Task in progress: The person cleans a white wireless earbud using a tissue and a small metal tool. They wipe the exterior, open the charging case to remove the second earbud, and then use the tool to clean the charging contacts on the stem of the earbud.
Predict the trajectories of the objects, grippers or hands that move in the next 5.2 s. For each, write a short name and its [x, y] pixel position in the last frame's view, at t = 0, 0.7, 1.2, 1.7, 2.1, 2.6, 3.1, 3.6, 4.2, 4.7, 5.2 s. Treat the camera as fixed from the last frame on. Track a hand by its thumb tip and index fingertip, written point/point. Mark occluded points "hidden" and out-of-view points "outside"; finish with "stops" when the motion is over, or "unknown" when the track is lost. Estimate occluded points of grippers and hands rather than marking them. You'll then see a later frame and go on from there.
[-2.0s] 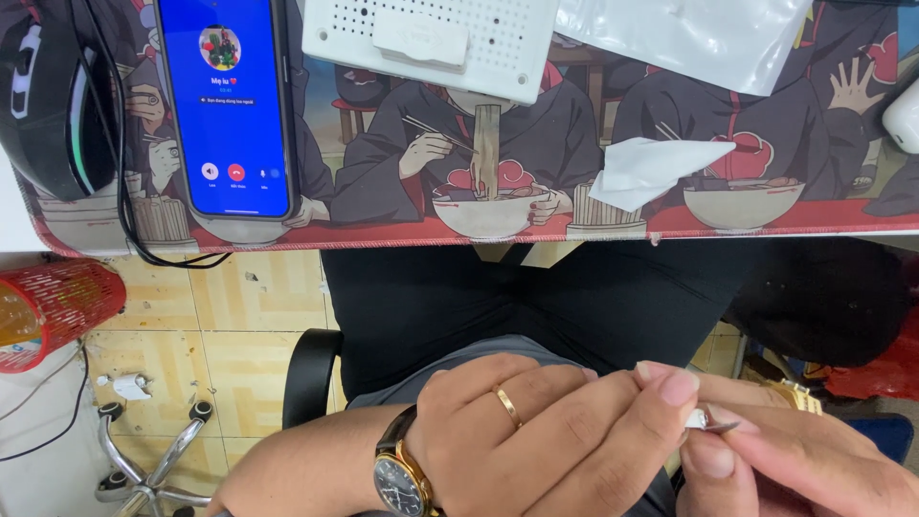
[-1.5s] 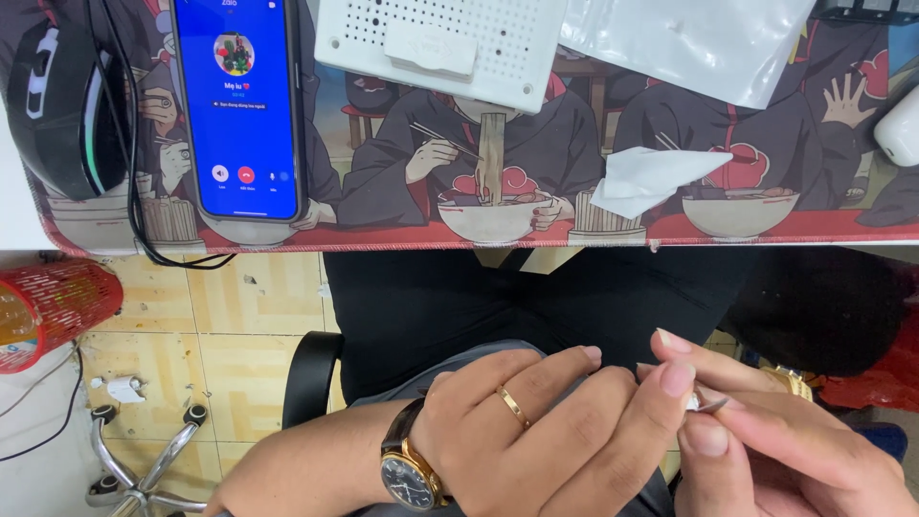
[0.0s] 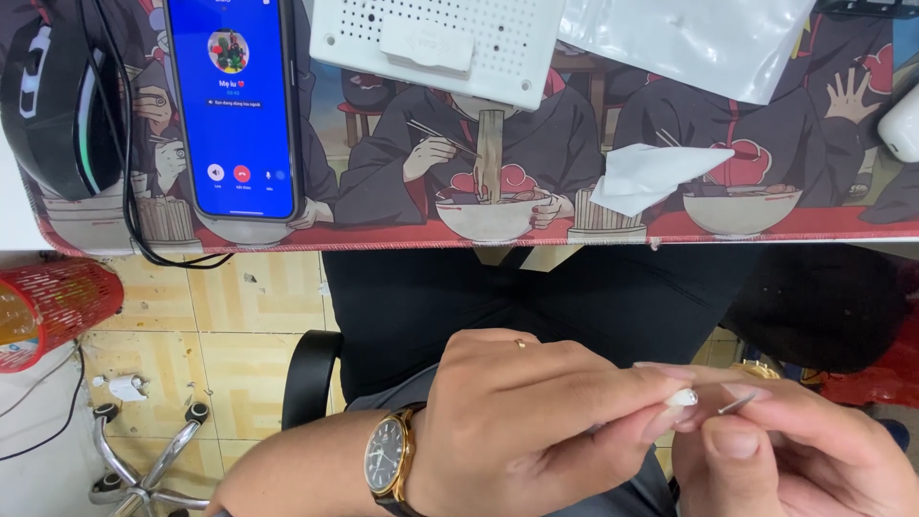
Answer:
white wireless earbud: [678, 398] [689, 404] [685, 403] [665, 382] [671, 414] [671, 412] [671, 412] [672, 414] [667, 399] [663, 395] [669, 402]
small metal blade tool: [737, 404] [752, 402] [755, 406] [742, 410] [708, 399] [705, 402] [707, 406] [705, 408] [700, 400] [692, 397] [711, 412]
left hand: [652, 398]/[671, 381] [672, 436]/[697, 374] [679, 457]/[688, 377] [653, 408]/[662, 380] [664, 419]/[679, 406] [665, 419]/[671, 404] [669, 419]/[674, 397] [669, 422]/[674, 400] [656, 405]/[666, 388] [650, 404]/[659, 384] [657, 407]/[666, 392]
right hand: [733, 419]/[734, 391] [750, 427]/[759, 398] [759, 423]/[764, 404] [759, 401]/[751, 401] [720, 406]/[715, 399] [713, 409]/[703, 403] [713, 413]/[709, 395] [709, 418]/[702, 399] [702, 407]/[699, 401] [695, 404]/[691, 387] [711, 414]/[715, 396]

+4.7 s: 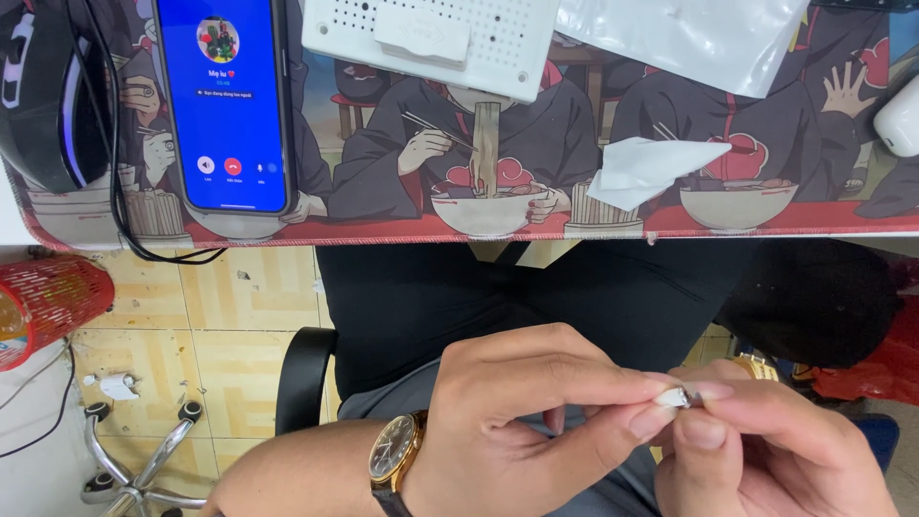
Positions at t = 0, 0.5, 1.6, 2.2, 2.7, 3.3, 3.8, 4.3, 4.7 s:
white wireless earbud: [668, 398] [673, 405] [676, 402] [677, 409] [676, 409] [678, 412] [678, 410] [680, 413] [683, 415]
small metal blade tool: [694, 398] [713, 414] [705, 404] [705, 412] [701, 414] [706, 416] [709, 415] stops
right hand: [696, 405]/[693, 388] [713, 416]/[717, 397] [710, 414]/[711, 399] [708, 422]/[712, 397] [704, 419]/[709, 398] [706, 426]/[709, 397] [714, 423]/[714, 399] [715, 418]/[719, 396] [705, 440]/[698, 418]

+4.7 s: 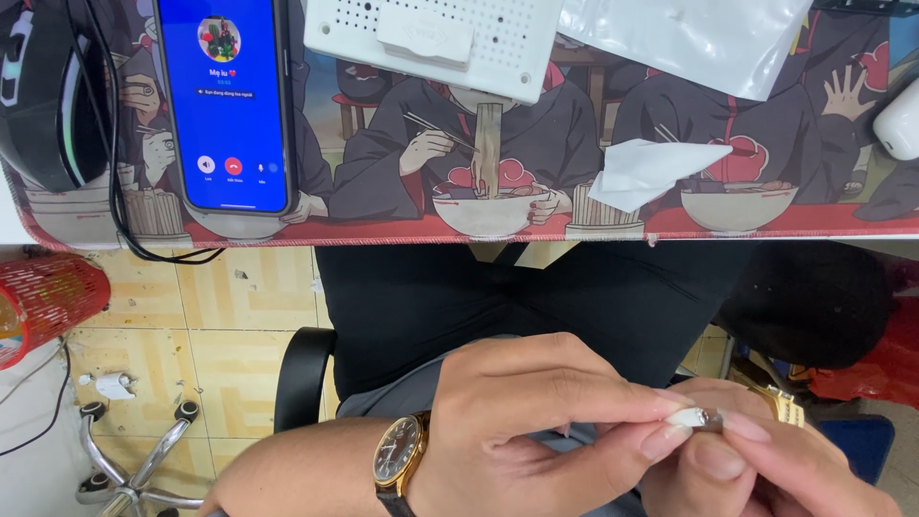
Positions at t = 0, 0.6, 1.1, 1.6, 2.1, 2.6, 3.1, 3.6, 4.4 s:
white wireless earbud: [684, 418] [680, 407] [679, 409] [672, 405] [660, 411] [678, 417] [687, 411] [682, 405] [690, 411]
small metal blade tool: [712, 421] [722, 420] [708, 414] [694, 401] [725, 408] [703, 411] [708, 408] [720, 410] [706, 406]
left hand: [667, 416]/[674, 399] [666, 406]/[671, 396] [662, 409]/[669, 391] [654, 411]/[666, 393] [660, 419]/[667, 396] [666, 428]/[656, 418] [665, 419]/[668, 421] [666, 416]/[673, 405] [651, 421]/[671, 419]
right hand: [704, 442]/[697, 420] [721, 446]/[719, 409] [706, 428]/[707, 392] [694, 405]/[692, 389] [723, 431]/[743, 390] [706, 418]/[701, 407] [707, 414]/[704, 401] [720, 419]/[711, 400] [708, 417]/[701, 398]

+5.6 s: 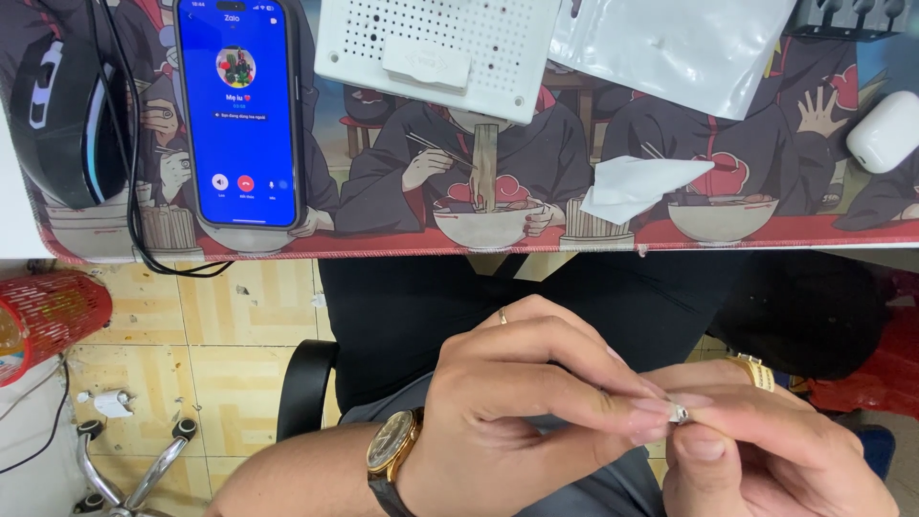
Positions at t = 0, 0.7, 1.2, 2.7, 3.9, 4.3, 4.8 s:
white wireless earbud: [673, 412] [644, 445] [663, 455] [659, 457] [689, 484] [691, 488] [693, 499]
small metal blade tool: [686, 416] [702, 473] [702, 464] [714, 504] [711, 500] [704, 513] outside
left hand: [654, 421]/[656, 419] [629, 442]/[527, 473] [644, 452]/[531, 477] [653, 468]/[642, 483] [632, 476]/[669, 459] [626, 473]/[674, 472] [624, 495]/[672, 480]
right hand: [693, 409]/[675, 390] [757, 490]/[724, 469] [726, 497]/[721, 457] outside/[735, 484] [744, 483]/[674, 445] [743, 515]/[692, 475] [728, 496]/[685, 467]

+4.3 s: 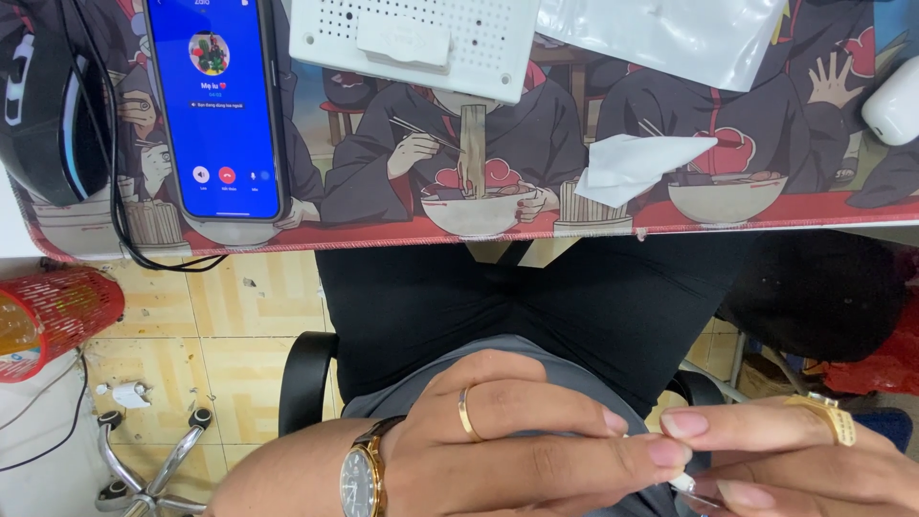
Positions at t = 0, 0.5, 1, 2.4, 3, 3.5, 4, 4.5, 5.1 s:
white wireless earbud: [678, 480] [680, 491] [673, 490] [641, 469] [661, 490] [674, 458] [678, 454] [678, 458] [670, 457]
small metal blade tool: [704, 500] [704, 510] [700, 512] hidden [696, 476] [708, 477] [709, 441] [712, 456] [704, 471]
left hand: [610, 464]/[661, 463] [607, 487]/[658, 472] [618, 502]/[666, 460] [621, 478]/[650, 469] [600, 492]/[638, 476] [644, 457]/[509, 489] [646, 444]/[498, 462] [653, 458]/[517, 498] [647, 459]/[511, 496]
right hand: [744, 502]/[692, 462] [729, 483]/[685, 453] [713, 492]/[690, 460] [742, 462]/[701, 449] [729, 512]/[723, 464] [741, 490]/[734, 455] [746, 448]/[740, 433] [730, 474]/[728, 441] [730, 514]/[710, 453]

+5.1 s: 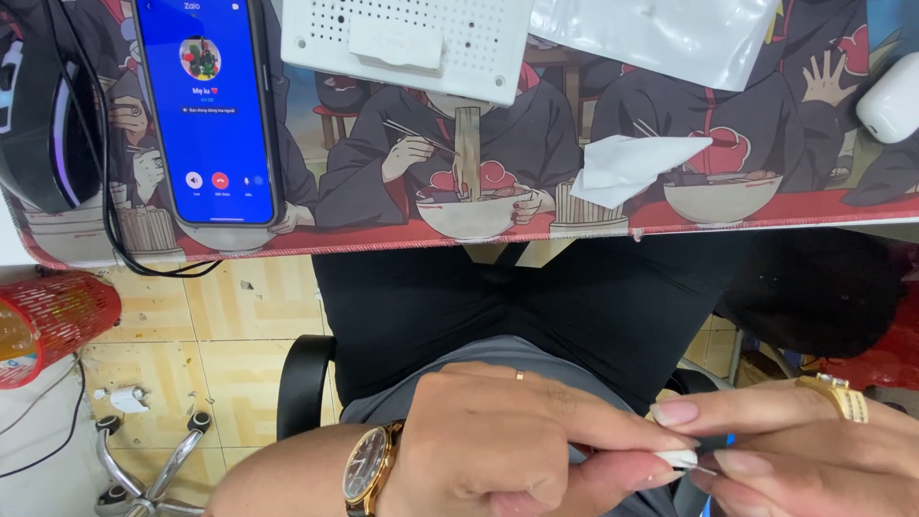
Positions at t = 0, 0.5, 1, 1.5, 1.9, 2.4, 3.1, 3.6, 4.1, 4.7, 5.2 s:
white wireless earbud: [672, 458] [678, 467] [682, 478] [663, 457] [653, 456] [649, 450] [645, 440] [646, 429] [649, 429] [646, 426] [626, 394]
small metal blade tool: [705, 470] [707, 460] [751, 514] [709, 480] [714, 478] [714, 444] [690, 424] [692, 415] [697, 416] [688, 413] hidden
left hand: [649, 460]/[514, 498] [656, 470]/[533, 503] [655, 469]/[511, 476] [650, 428]/[524, 414] [660, 423]/[536, 398] [663, 407]/[559, 381] [663, 392]/[579, 377] [660, 381]/[585, 372] [661, 382]/[585, 373] [658, 380]/[580, 370] [634, 349]/[574, 356]
right hand: [731, 513]/[711, 452] [741, 484]/[707, 438] outside/[772, 484] outside/[730, 470] [751, 505]/[705, 452] [736, 500]/[725, 434] [712, 430]/[708, 418] [703, 416]/[695, 397] [716, 419]/[699, 400] [695, 416]/[670, 396] [801, 320]/[758, 318]

